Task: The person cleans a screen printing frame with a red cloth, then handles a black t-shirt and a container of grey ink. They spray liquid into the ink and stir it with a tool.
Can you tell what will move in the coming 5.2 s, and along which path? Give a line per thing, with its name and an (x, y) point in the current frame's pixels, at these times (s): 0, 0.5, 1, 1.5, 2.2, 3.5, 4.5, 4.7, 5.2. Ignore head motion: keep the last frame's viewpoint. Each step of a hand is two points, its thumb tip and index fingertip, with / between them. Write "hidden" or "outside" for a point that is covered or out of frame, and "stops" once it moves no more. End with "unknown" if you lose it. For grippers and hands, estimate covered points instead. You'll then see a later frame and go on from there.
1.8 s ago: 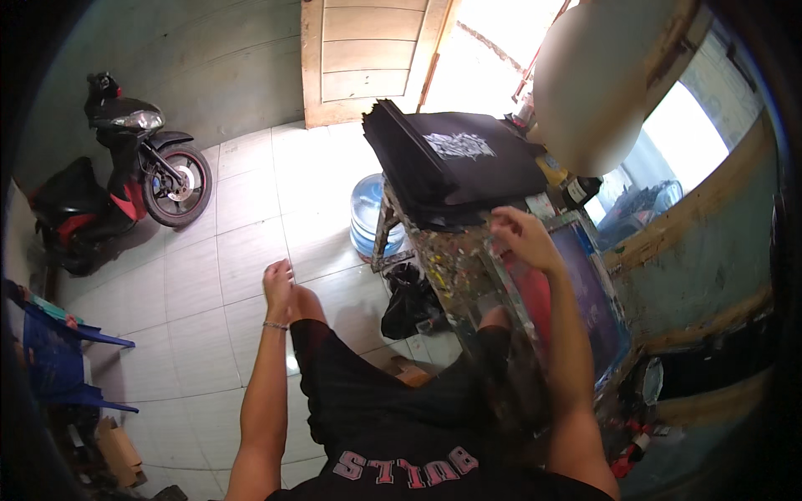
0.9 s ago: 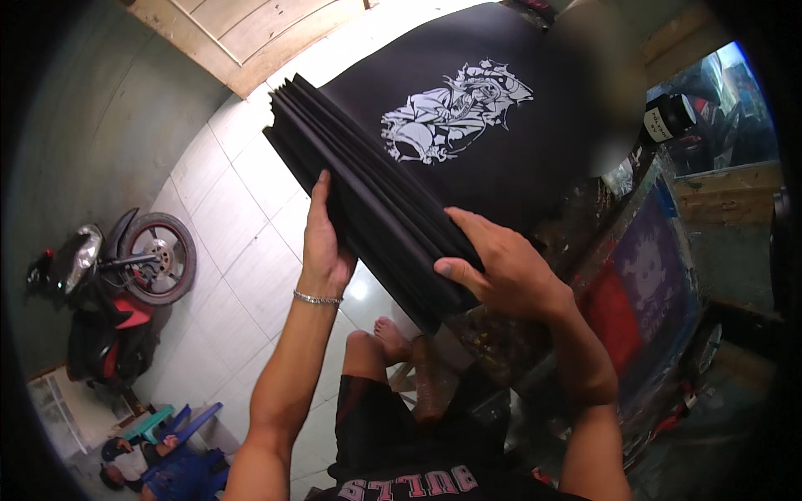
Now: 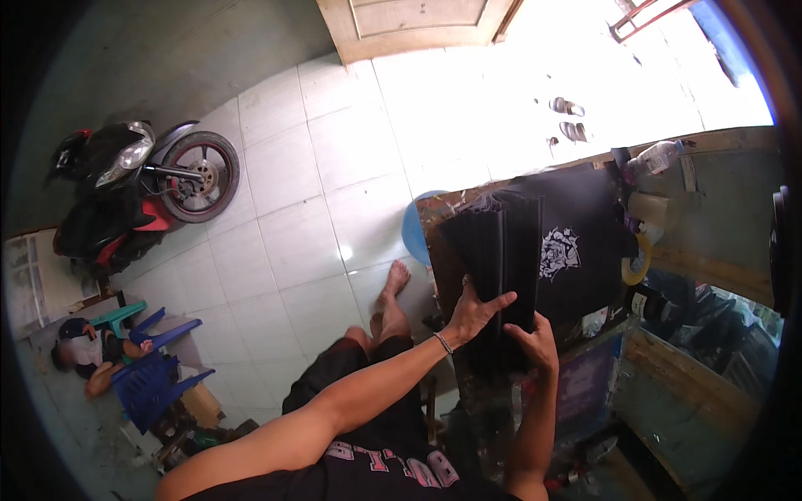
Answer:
stack of black fabric with white print: (545, 257) (522, 258) (532, 254) (553, 238) (543, 239) (499, 286) (498, 270) (501, 276) (478, 260)
left hand: (510, 294)/(493, 269) (467, 282)/(451, 276) (498, 268)/(493, 270) (590, 226)/(584, 239) (643, 43)/(611, 67) (578, 268)/(567, 264) (580, 228)/(565, 226) (593, 247)/(592, 240) (556, 236)/(583, 231)
right hand: (502, 326)/(510, 306) (449, 335)/(461, 305) (504, 362)/(483, 342) (561, 335)/(563, 320) (504, 421)/(510, 399) (417, 266)/(430, 261) (453, 226)/(460, 218) (443, 210)/(450, 203) (392, 318)/(398, 299)

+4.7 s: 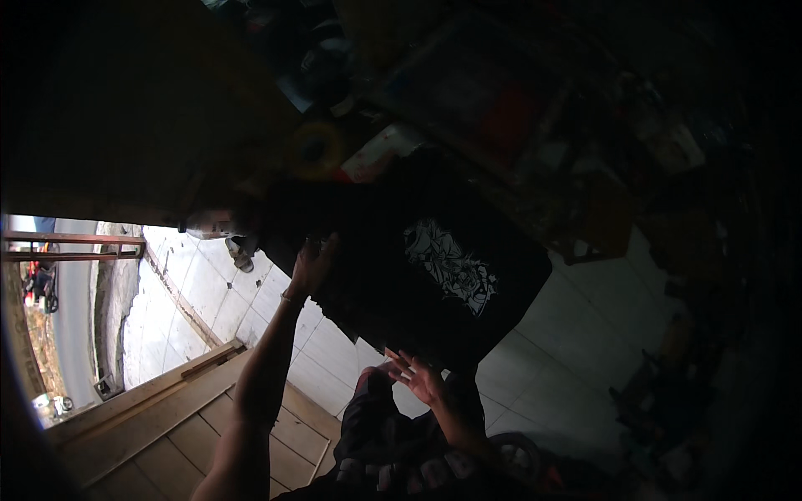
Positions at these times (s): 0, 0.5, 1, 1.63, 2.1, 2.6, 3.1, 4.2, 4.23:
stack of black fabric with white print: (432, 269) (434, 277) (434, 280) (411, 259) (411, 260) (404, 256) (413, 263) (431, 256) (431, 256)
left hand: (351, 247)/(341, 237) (366, 255)/(337, 228) (344, 272)/(346, 252) (330, 236)/(319, 206) (370, 261)/(357, 226) (389, 262)/(365, 229) (390, 255)/(378, 237) (498, 342)/(505, 330) (497, 336)/(498, 321)
right hand: (422, 358)/(413, 352) (520, 307)/(502, 305) (517, 340)/(513, 318) (485, 321)/(487, 306) (484, 340)/(482, 323) (473, 367)/(458, 352) (514, 381)/(498, 367) (607, 208)/(603, 208) (608, 206)/(604, 205)

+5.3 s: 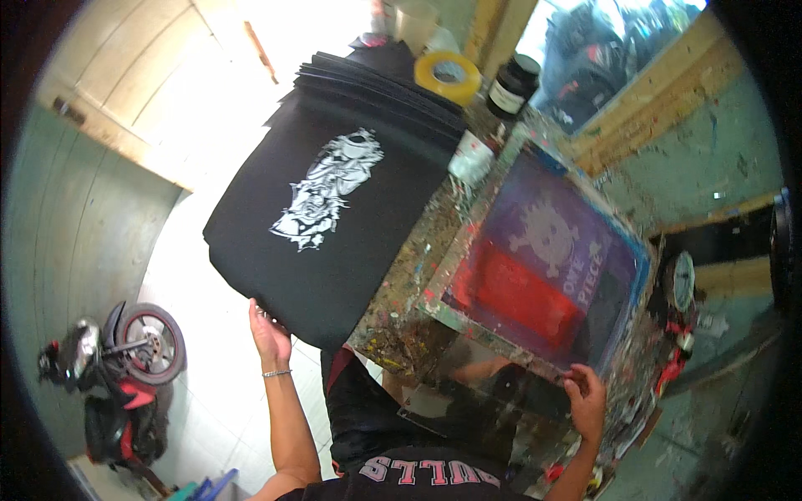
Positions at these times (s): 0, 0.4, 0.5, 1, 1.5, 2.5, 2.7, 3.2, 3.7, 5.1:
wooden squeegee: hidden hidden hidden hidden hidden (628, 415) (648, 423) (608, 404) (507, 390) (503, 386)
left hand: (249, 301)/(269, 289) (315, 360)/(312, 355) (369, 378)/(366, 373) (465, 391)/(468, 381) (378, 402)/(374, 395) (488, 363)/(492, 354) (507, 359)/(517, 340) (526, 376)/(536, 345) (502, 359)/(491, 362) (508, 380)/(491, 368)
right hand: (566, 381)/(569, 367) (563, 406)/(569, 392) (553, 428)/(558, 417) (553, 447)/(556, 440) (566, 438)/(566, 432) (613, 425)/(628, 423) (638, 438)/(643, 436) (607, 421)/(624, 406) (524, 465)/(519, 462) (467, 479)/(460, 478)

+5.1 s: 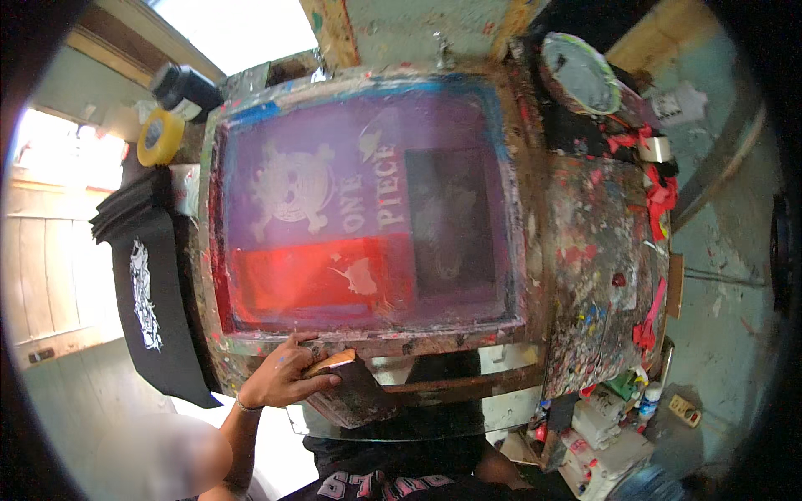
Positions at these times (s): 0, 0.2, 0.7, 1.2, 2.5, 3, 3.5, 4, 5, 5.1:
wooden squeegee: (348, 388) (351, 385) (366, 375) (454, 378) (480, 352) stops
green-rimmed bowl of grey ink: (580, 74) (580, 74) (580, 74) (580, 74) (582, 79) (593, 167) (428, 461) (316, 353) (338, 305) (349, 316)
metal spoon: hidden hidden hidden hidden hidden hidden (438, 478) (406, 371) (350, 338) (370, 312)
left hand: (340, 384)/(324, 375) (342, 388)/(325, 377) (346, 377)/(321, 377) (429, 401)/(413, 371) (376, 349)/(352, 337) (382, 354)/(381, 300) (354, 419)/(385, 389) (266, 375)/(277, 327) (263, 332)/(294, 285) (273, 336)/(301, 293)
right hand: (478, 444)/(479, 441) (482, 437)/(484, 436) (482, 421)/(488, 411) (496, 393)/(497, 376) (584, 103)/(576, 94) (633, 216)/(612, 199) (517, 421)/(515, 374) (405, 424)/(413, 396) (384, 379)/(384, 372) (393, 363)/(393, 353)

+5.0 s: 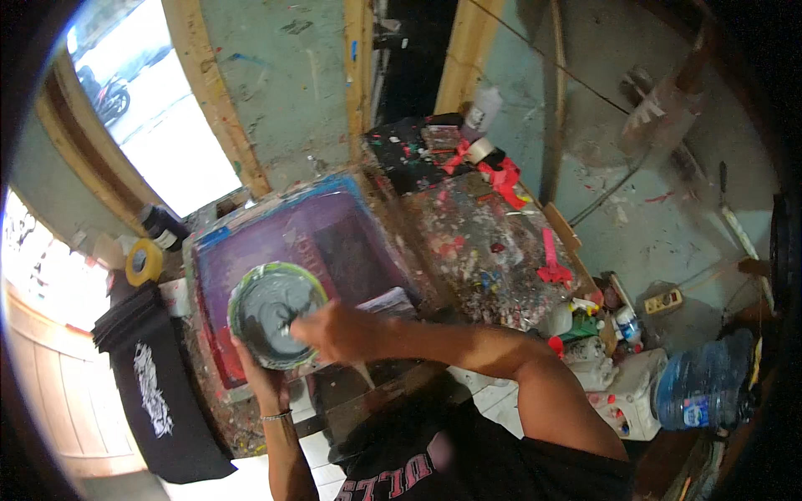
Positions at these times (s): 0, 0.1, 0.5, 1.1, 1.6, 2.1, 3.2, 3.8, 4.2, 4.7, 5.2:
green-rimmed bowl of grey ink: (278, 314) (283, 320) (298, 366) (370, 369) (406, 348) (393, 351) (512, 330) (543, 334) (539, 331) (511, 335) (484, 330)
metal spoon: (288, 327) (295, 307) hidden hidden hidden hidden (580, 349) stops
white spray bottle with yellow nozzle: (560, 318) (560, 318) (560, 318) (560, 318) (560, 318) (562, 304) (615, 386) (625, 370) (632, 376) (638, 419) (635, 437)
left hand: (233, 339)/(250, 315) (241, 343)/(256, 321) (256, 394)/(260, 371) (304, 366)/(315, 349) (341, 339)/(349, 324) (316, 344)/(331, 328) (458, 330)/(452, 314) (511, 326)/(494, 310) (506, 324)/(489, 310) (449, 328)/(455, 318) (423, 325)/(430, 310)
right hand: (314, 341)/(311, 334) (316, 329)/(313, 319) (304, 399)/(298, 389) (417, 416)/(429, 395) (543, 298)/(580, 310) (554, 295)/(587, 305) (612, 380)/(598, 360) (605, 368)/(594, 351) (619, 373)/(605, 359) (643, 444)/(625, 433) (649, 462)/(625, 453)

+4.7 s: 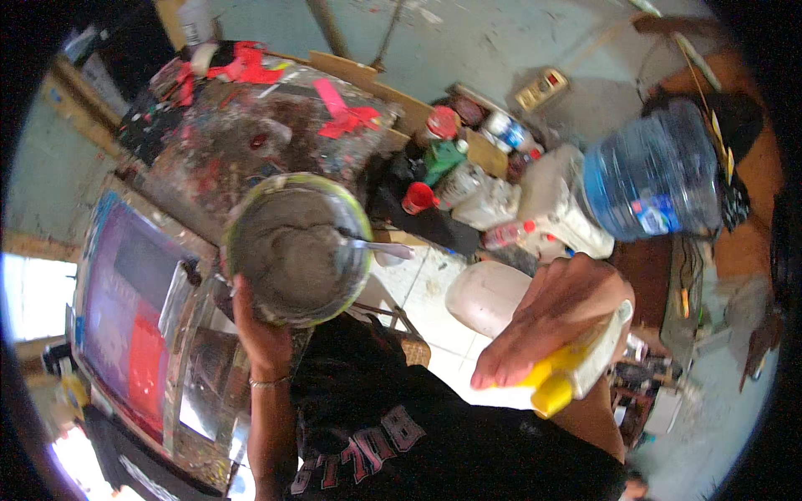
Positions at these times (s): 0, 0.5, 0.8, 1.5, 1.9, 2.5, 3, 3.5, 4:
green-rimmed bowl of grey ink: (297, 249) (267, 260) (264, 262) (242, 281) (232, 280) (228, 292) (269, 267) (276, 273) (392, 264)
white spray bottle with yellow nozzle: (533, 319) (547, 339) (545, 318) (410, 169) (411, 169) (411, 175) (415, 166) (453, 187) (531, 280)
left hand: (237, 281)/(252, 257) (207, 299)/(219, 270) (207, 300)/(221, 273) (192, 319)/(199, 297) (187, 315)/(191, 292) (184, 327)/(189, 304) (224, 311)/(225, 293) (238, 306)/(238, 286) (358, 276)/(349, 257)
right hand: (552, 377)/(507, 360) (571, 417)/(504, 416) (564, 373)/(510, 347) (413, 158)/(413, 142) (413, 157)/(415, 144) (400, 168)/(406, 157) (395, 141)/(393, 137) (462, 162)/(455, 158) (506, 282)/(493, 254)

